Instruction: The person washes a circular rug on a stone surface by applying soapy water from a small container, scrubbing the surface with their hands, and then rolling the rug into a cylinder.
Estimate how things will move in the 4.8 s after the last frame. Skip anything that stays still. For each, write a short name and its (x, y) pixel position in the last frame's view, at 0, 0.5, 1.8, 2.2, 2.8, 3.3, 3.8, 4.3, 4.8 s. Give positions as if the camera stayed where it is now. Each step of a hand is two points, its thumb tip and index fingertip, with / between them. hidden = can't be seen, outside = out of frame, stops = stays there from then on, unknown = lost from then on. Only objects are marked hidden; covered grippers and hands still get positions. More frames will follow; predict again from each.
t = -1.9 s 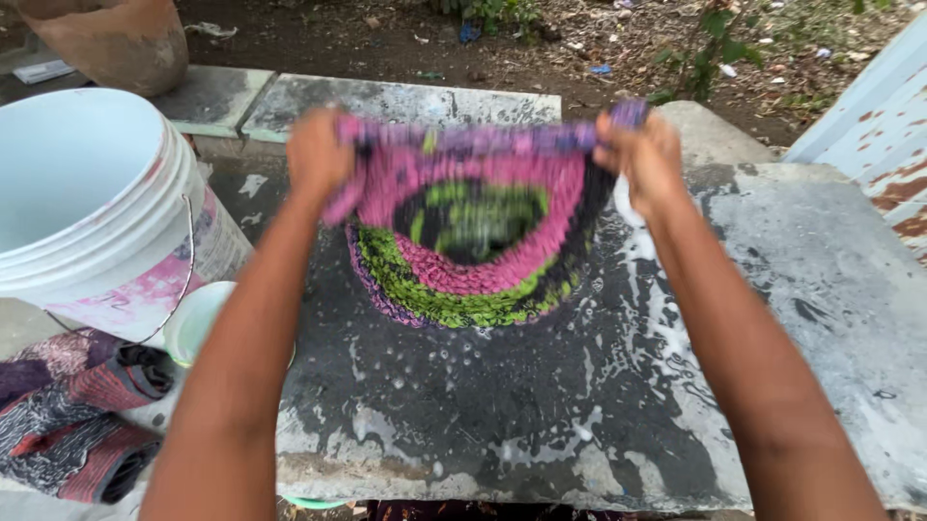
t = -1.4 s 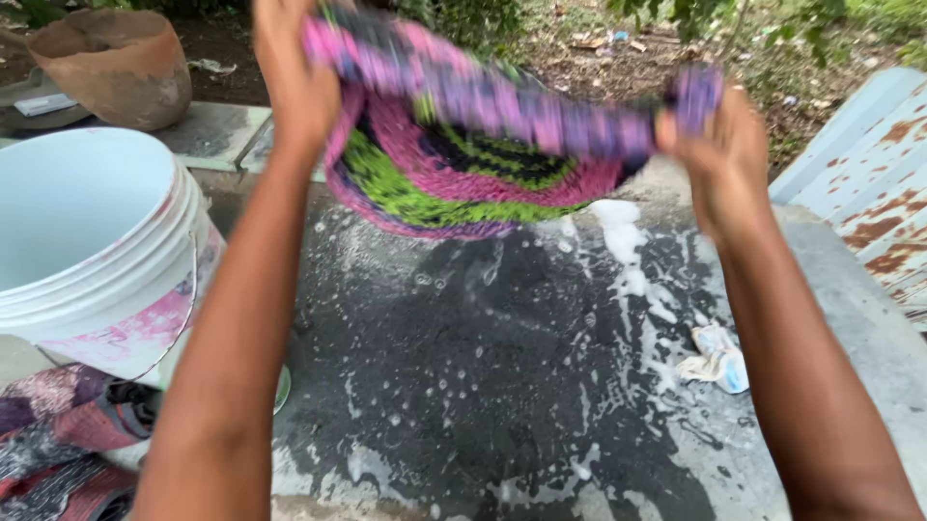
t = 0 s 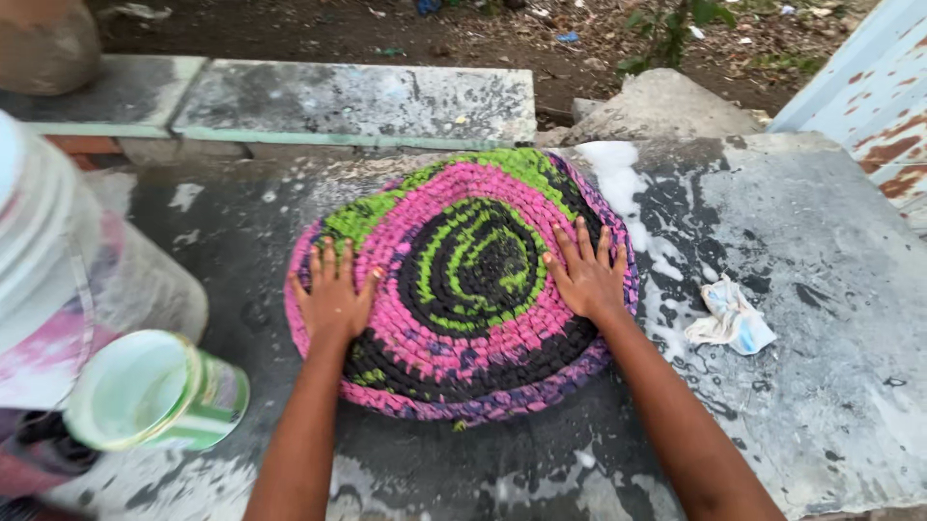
left hand: (378, 269)/(344, 237) (377, 254)/(343, 227) (421, 347)/(374, 297) (421, 347)/(374, 297) (428, 360)/(376, 301) (424, 416)/(379, 303) (434, 448)/(403, 315) (434, 441)/(403, 311) (426, 406)/(405, 337)
right hand: (547, 257)/(559, 223) (548, 241)/(561, 208) (470, 335)/(509, 280) (469, 334)/(509, 279) (468, 335)/(510, 280) (468, 334)/(508, 278) (467, 335)/(506, 278) (456, 335)/(481, 291) (426, 344)/(458, 294)

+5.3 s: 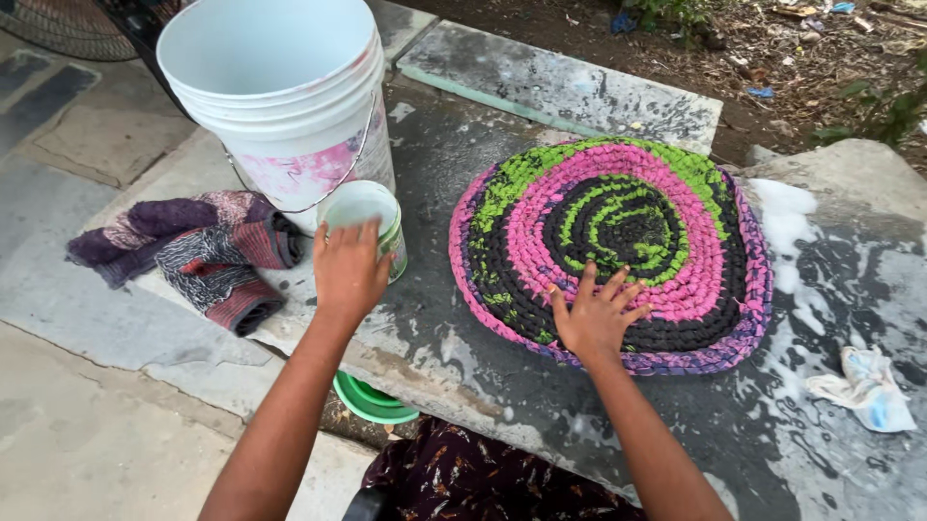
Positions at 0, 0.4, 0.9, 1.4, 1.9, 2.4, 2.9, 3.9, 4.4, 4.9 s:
small green and white plastic container: (365, 229) (366, 235) (390, 244) (523, 342) (520, 336) (518, 341) (445, 254) (370, 242) stops
left hand: (391, 253)/(380, 215) (398, 261)/(378, 248) (406, 270)/(398, 262) (535, 352)/(546, 337) (534, 346)/(536, 333) (552, 329)/(548, 321) (457, 256)/(459, 239) (528, 270)/(501, 231) stops
right hand: (555, 290)/(596, 263) (555, 287)/(569, 270) (558, 286)/(573, 270) (579, 276)/(592, 272) (579, 270)/(583, 291) (569, 281)/(577, 279) (575, 273)/(579, 277) (568, 282)/(573, 285) (558, 279)/(571, 282) (555, 275)/(573, 255)

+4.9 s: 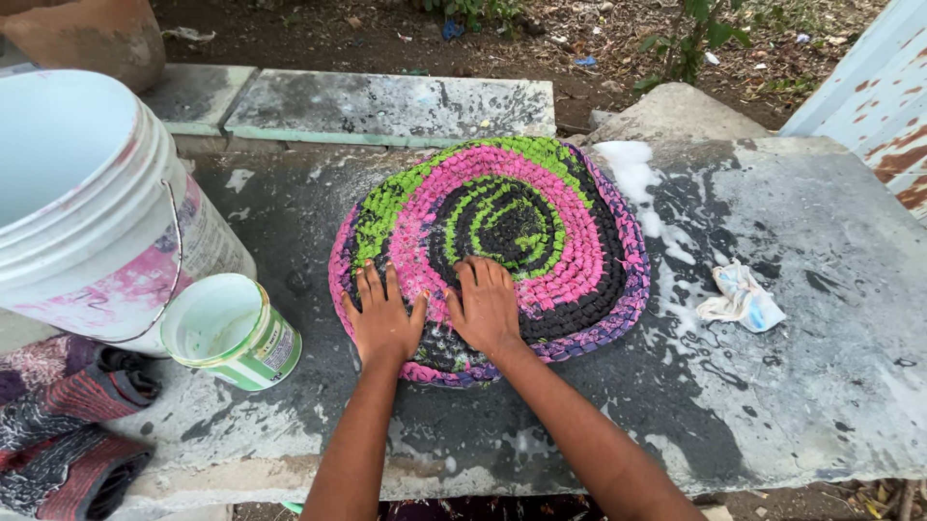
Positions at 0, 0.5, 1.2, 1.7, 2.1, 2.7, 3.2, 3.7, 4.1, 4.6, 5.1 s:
left hand: (422, 294)/(385, 262) (422, 293)/(383, 262) (421, 294)/(381, 262) (421, 292)/(379, 259) (419, 290)/(378, 259) (421, 288)/(379, 257) (422, 289)/(379, 257) (422, 287)/(380, 256) (424, 279)/(381, 247) (429, 269)/(384, 244) (480, 311)/(435, 275)
right hand: (448, 292)/(460, 266) (442, 294)/(457, 255) (439, 294)/(457, 252) (437, 328)/(444, 275) (541, 302)/(539, 268) (459, 346)/(447, 308) (509, 304)/(513, 284) (544, 283)/(541, 247) (539, 296)/(544, 257) stops

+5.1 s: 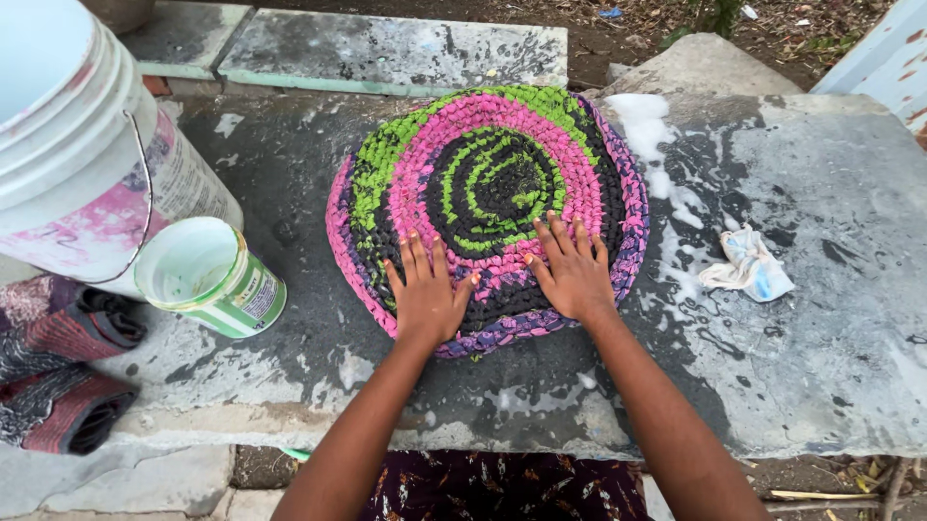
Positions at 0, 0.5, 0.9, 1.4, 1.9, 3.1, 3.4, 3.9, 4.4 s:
pink, green and black crocheted rug: (490, 219) (486, 223) (497, 218) (503, 226) (509, 217) (501, 226) (498, 231) (494, 225) (498, 221)
right hand: (531, 261)/(541, 220) (481, 258)/(492, 215) (416, 240)/(407, 208) (408, 222)/(420, 186) (413, 201)/(405, 169) (415, 195)/(422, 167) (427, 227)/(427, 194) (514, 263)/(509, 224) (546, 234)/(575, 196)

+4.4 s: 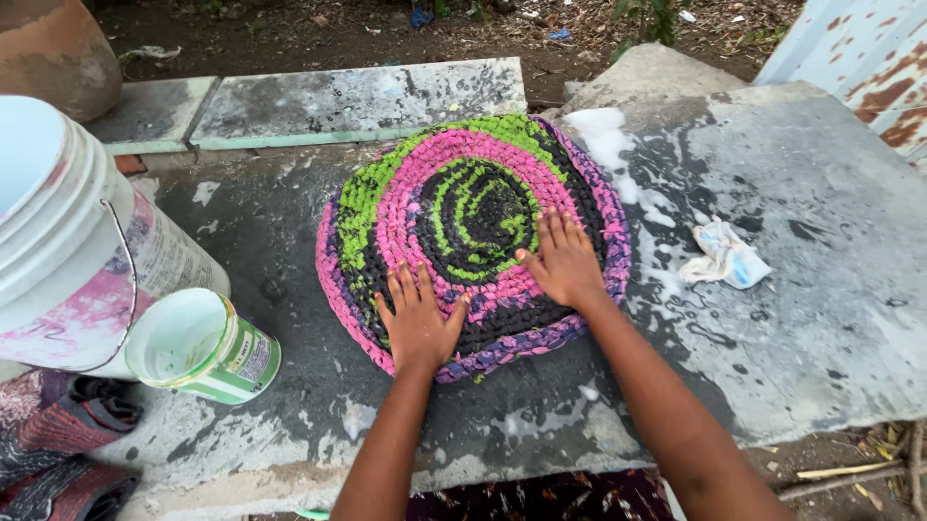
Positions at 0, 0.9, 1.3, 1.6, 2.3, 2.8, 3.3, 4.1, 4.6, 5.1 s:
small green and white plastic container: (204, 349) (204, 349) (204, 349) (204, 349) (204, 349) (204, 349) (204, 349) (204, 349) (204, 349) (281, 345)
left hand: (466, 296)/(414, 262) (443, 313)/(411, 274) (494, 292)/(449, 262) (497, 290)/(451, 261) (501, 291)/(456, 259) (497, 291)/(452, 259) (497, 286)/(451, 254) (496, 290)/(455, 256) (260, 320)/(193, 292) (313, 337)/(301, 328)
right hand: (522, 252)/(544, 212) (503, 278)/(533, 234) (502, 278)/(532, 234) (501, 270)/(530, 224) (545, 218)/(560, 185) (516, 289)/(529, 245) (542, 221)/(563, 188) (544, 252)/(565, 215) stops

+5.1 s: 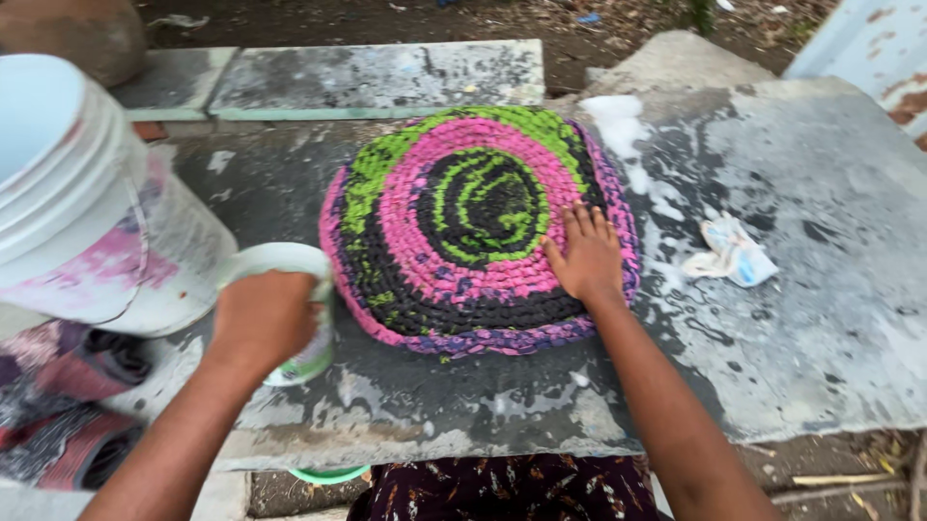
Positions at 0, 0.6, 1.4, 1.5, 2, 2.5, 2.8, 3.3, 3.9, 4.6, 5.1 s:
pink, green and black crocheted rug: (479, 230) (481, 228) (481, 228) (481, 228) (487, 223) (483, 218) (475, 224) (479, 224) (463, 247) (476, 237) (467, 231)
small green and white plastic container: (287, 311) (515, 320) (252, 297) stops
left hand: (318, 305)/(307, 297) (552, 294)/(544, 284) (298, 297)/(278, 266) (365, 293)/(345, 260) (484, 267)/(438, 233) (479, 268)/(435, 233) (476, 271)/(433, 237) (479, 269)/(435, 235) (424, 268)/(385, 231) (490, 280)/(444, 247) (489, 275)/(444, 242)
right hand: (546, 239)/(570, 205) (556, 235)/(562, 237) (552, 236)/(564, 239) (551, 233)/(561, 229) (522, 260)/(537, 219) (542, 198)/(565, 164) (496, 268)/(515, 230) (561, 190)/(593, 158) (532, 288)/(567, 254) (559, 200)/(580, 170) (520, 280)/(532, 234)

